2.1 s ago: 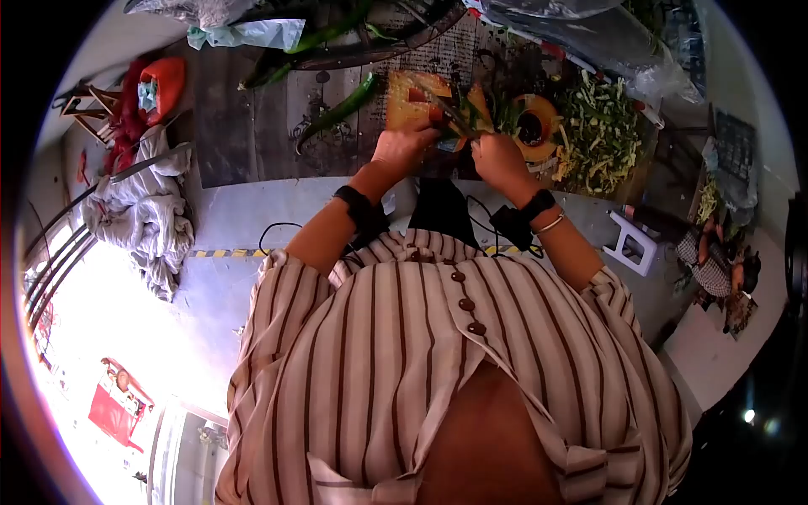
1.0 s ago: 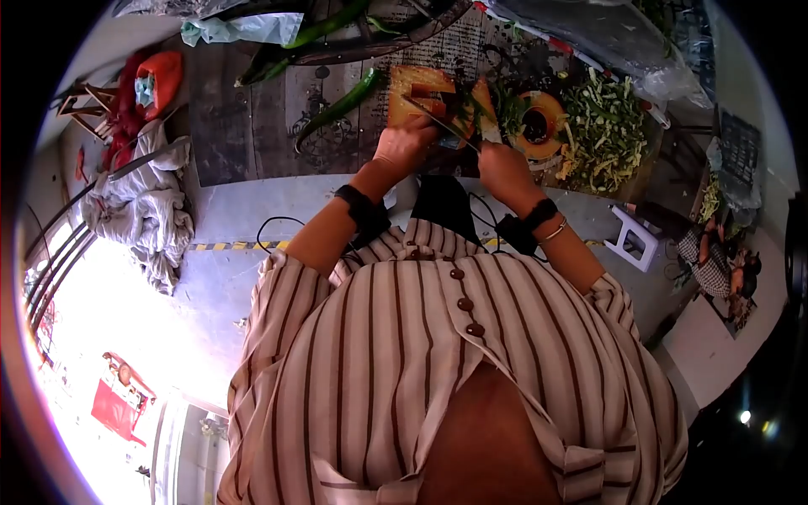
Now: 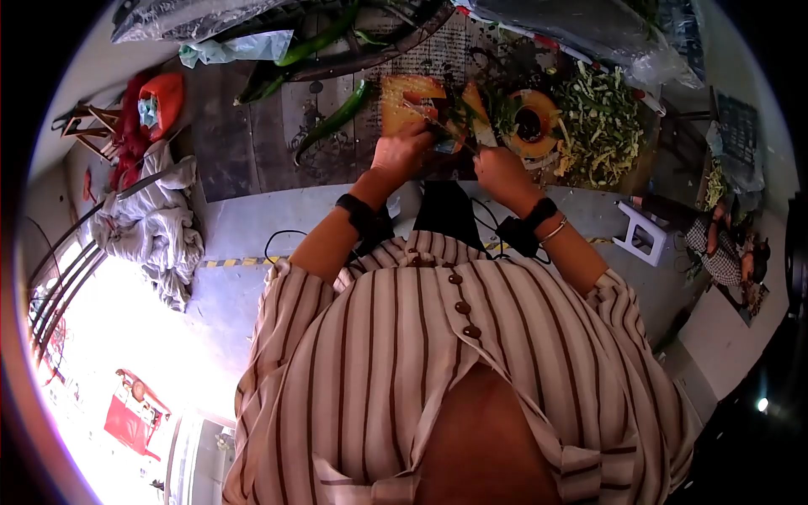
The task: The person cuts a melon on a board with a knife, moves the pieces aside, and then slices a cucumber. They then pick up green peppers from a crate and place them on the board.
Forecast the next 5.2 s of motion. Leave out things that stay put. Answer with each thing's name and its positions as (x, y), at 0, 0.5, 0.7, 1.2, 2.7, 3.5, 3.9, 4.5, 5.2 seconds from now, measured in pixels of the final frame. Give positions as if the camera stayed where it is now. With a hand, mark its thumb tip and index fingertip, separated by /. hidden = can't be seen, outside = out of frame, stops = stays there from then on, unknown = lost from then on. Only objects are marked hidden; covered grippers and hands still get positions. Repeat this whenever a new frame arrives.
steel kitchen knife: (441, 128) (436, 127) (433, 124) (438, 97) (441, 123) (413, 105) (428, 123) (407, 108) (423, 124)
right hand: (478, 162)/(483, 165) (480, 161)/(482, 164) (477, 160)/(478, 162) (465, 135)/(475, 140) (472, 156)/(483, 159) (450, 146)/(455, 148) (469, 160)/(472, 164) (445, 149)/(451, 152) (462, 161)/(469, 164)

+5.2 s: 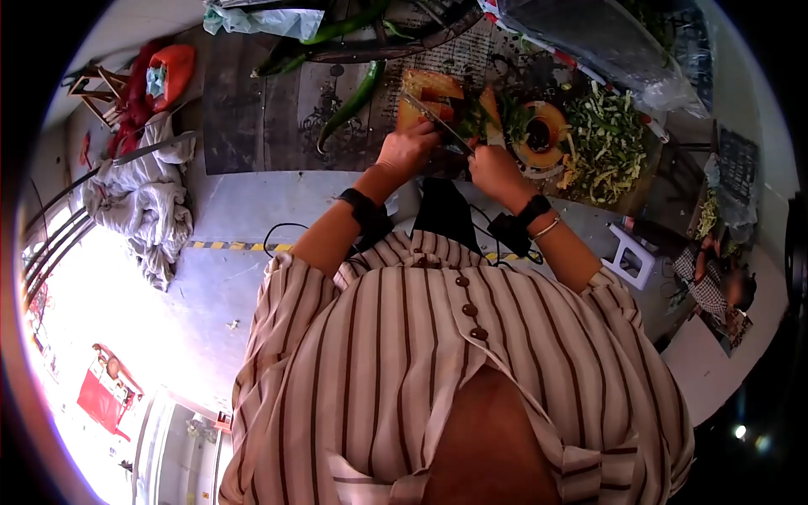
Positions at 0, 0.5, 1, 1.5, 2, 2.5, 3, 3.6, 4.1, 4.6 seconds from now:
steel kitchen knife: (438, 121) (426, 106) (436, 120) (433, 121) (433, 103) (430, 118) (426, 100) (423, 118) (432, 109) (421, 114)
partly sliced green pepper: (444, 135) (443, 134) (443, 137) (435, 136) (438, 135) (432, 136) (435, 135) (431, 136) (435, 136) (426, 137)
right hand: (472, 162)/(478, 166) (454, 149)/(461, 155) (468, 161)/(476, 167) (468, 165)/(475, 169) (459, 147)/(466, 151) (461, 160)/(469, 166) (450, 145)/(460, 149) (453, 158)/(462, 166) (458, 154)/(467, 158) (449, 157)/(457, 161)

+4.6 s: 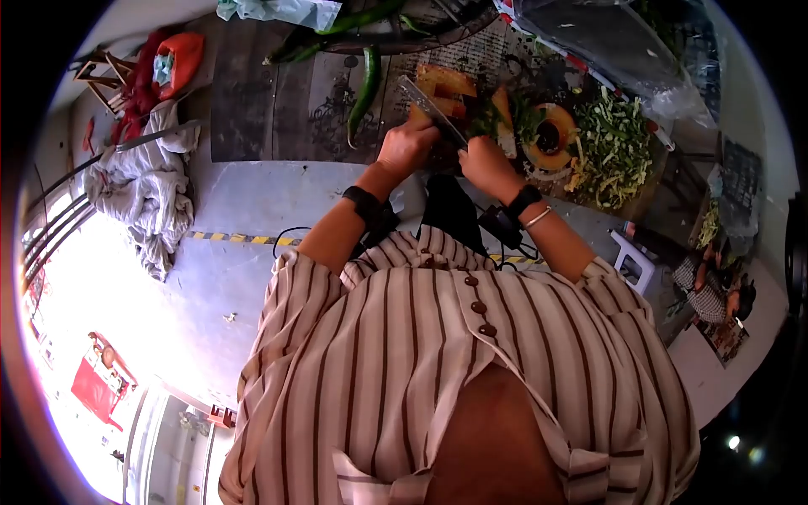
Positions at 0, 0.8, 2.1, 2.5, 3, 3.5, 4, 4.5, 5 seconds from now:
steel kitchen knife: (433, 111) (448, 125) (436, 137) (500, 119) (503, 121) (469, 107) (452, 104) (434, 109) (424, 98)
long curved green pepper: (366, 95) (366, 95) (366, 95) (375, 79) (388, 89) (419, 115) (418, 117) stops
left hand: (429, 140)/(433, 139) (393, 146)/(402, 137) (395, 125)/(403, 112) (379, 102)/(368, 77) (381, 103)/(388, 85) (427, 131)/(442, 119) (443, 145)/(449, 129) (431, 138)/(447, 134) (433, 139)/(443, 134)
right hand: (460, 155)/(467, 159) (472, 169)/(482, 178) (462, 176)/(475, 183) (501, 158)/(508, 170) (503, 161)/(508, 174) (479, 150)/(488, 160) (473, 145)/(481, 153) (474, 145)/(476, 147) (456, 131)/(458, 132)

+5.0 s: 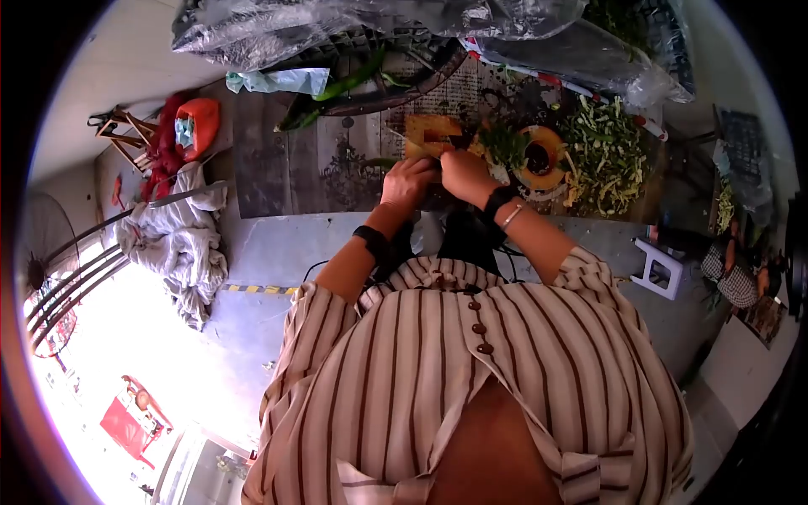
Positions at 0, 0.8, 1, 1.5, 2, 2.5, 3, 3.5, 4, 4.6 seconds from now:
left hand: (429, 180)/(436, 174) (428, 182)/(441, 177) (426, 181)/(440, 176) (426, 179)/(437, 173) (422, 180)/(434, 176) (398, 178)/(405, 168) (399, 177)/(409, 167) (411, 184)/(426, 173) stops
right hand: (448, 169)/(451, 169) (468, 184)/(470, 186) (466, 183)/(468, 185) (452, 168)/(456, 170) (459, 183)/(462, 186) (458, 186)/(462, 189) (453, 174)/(462, 179) (455, 184)/(460, 188) (441, 175)/(446, 178) (449, 184)/(456, 188)

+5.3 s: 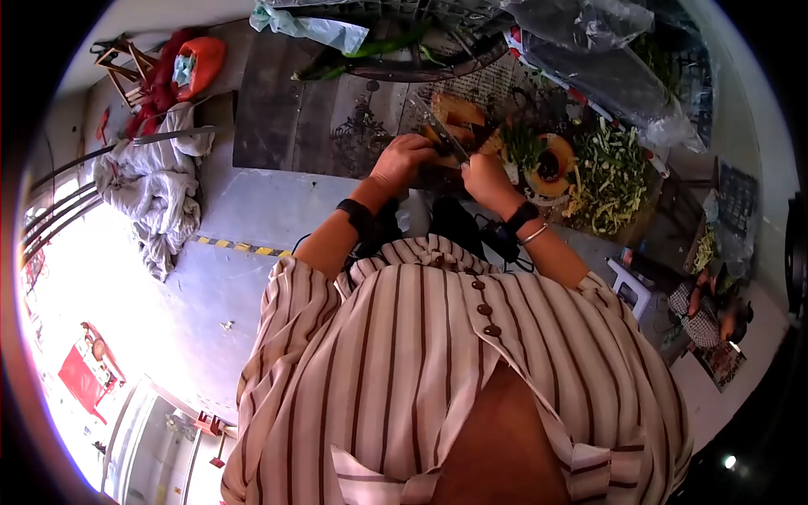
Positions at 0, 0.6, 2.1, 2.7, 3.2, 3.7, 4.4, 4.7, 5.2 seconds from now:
steel kitchen knife: (439, 129) (419, 121) (426, 128) (417, 123) (425, 125) (414, 123) (426, 111) (421, 126) (408, 124)
left hand: (422, 161)/(434, 156) (422, 162)/(436, 155) (424, 164)/(428, 159) (402, 155)/(411, 148) stops
right hand: (463, 169)/(470, 174) (450, 161)/(454, 165) (449, 169)/(455, 175) (447, 165)/(450, 169) (448, 164)/(457, 169) (441, 167)/(448, 171) (445, 156)/(454, 163) (444, 163)/(454, 168) (438, 161)/(446, 165)

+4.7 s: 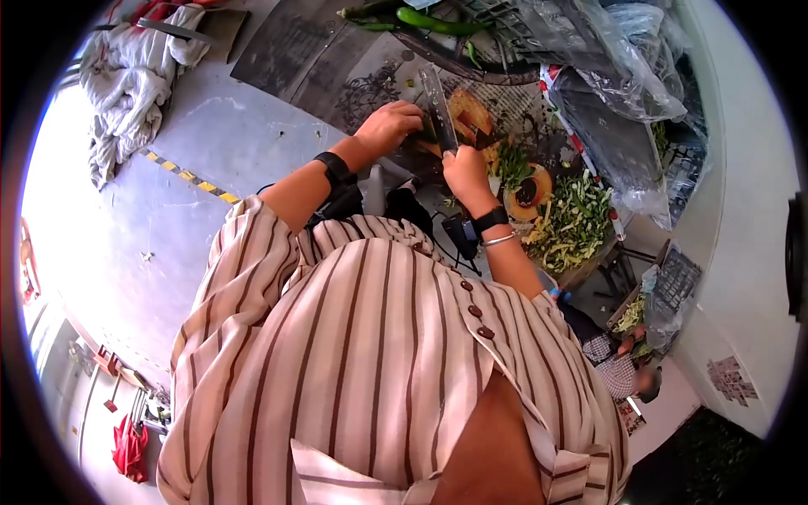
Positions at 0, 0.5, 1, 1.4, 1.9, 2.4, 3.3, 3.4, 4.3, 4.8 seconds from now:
steel kitchen knife: (438, 111) (425, 105) (436, 106) (430, 112) (439, 98) (429, 110) (433, 99) (429, 103) (426, 94) (415, 99)
left hand: (411, 130)/(418, 127) (410, 131)/(418, 127) (412, 131)/(421, 127) (411, 132)/(420, 128) (413, 133)/(420, 128) (406, 126)/(414, 118) (400, 125)/(408, 118) (400, 128)/(411, 122) stops
right hand: (446, 153)/(452, 161) (438, 149)/(443, 156) (444, 149)/(450, 158) (441, 154)/(445, 161) (446, 141)/(452, 150) (437, 153)/(443, 161) (442, 145)/(450, 156) (438, 147)/(445, 157) (435, 136)/(441, 145) (426, 141)/(433, 150)

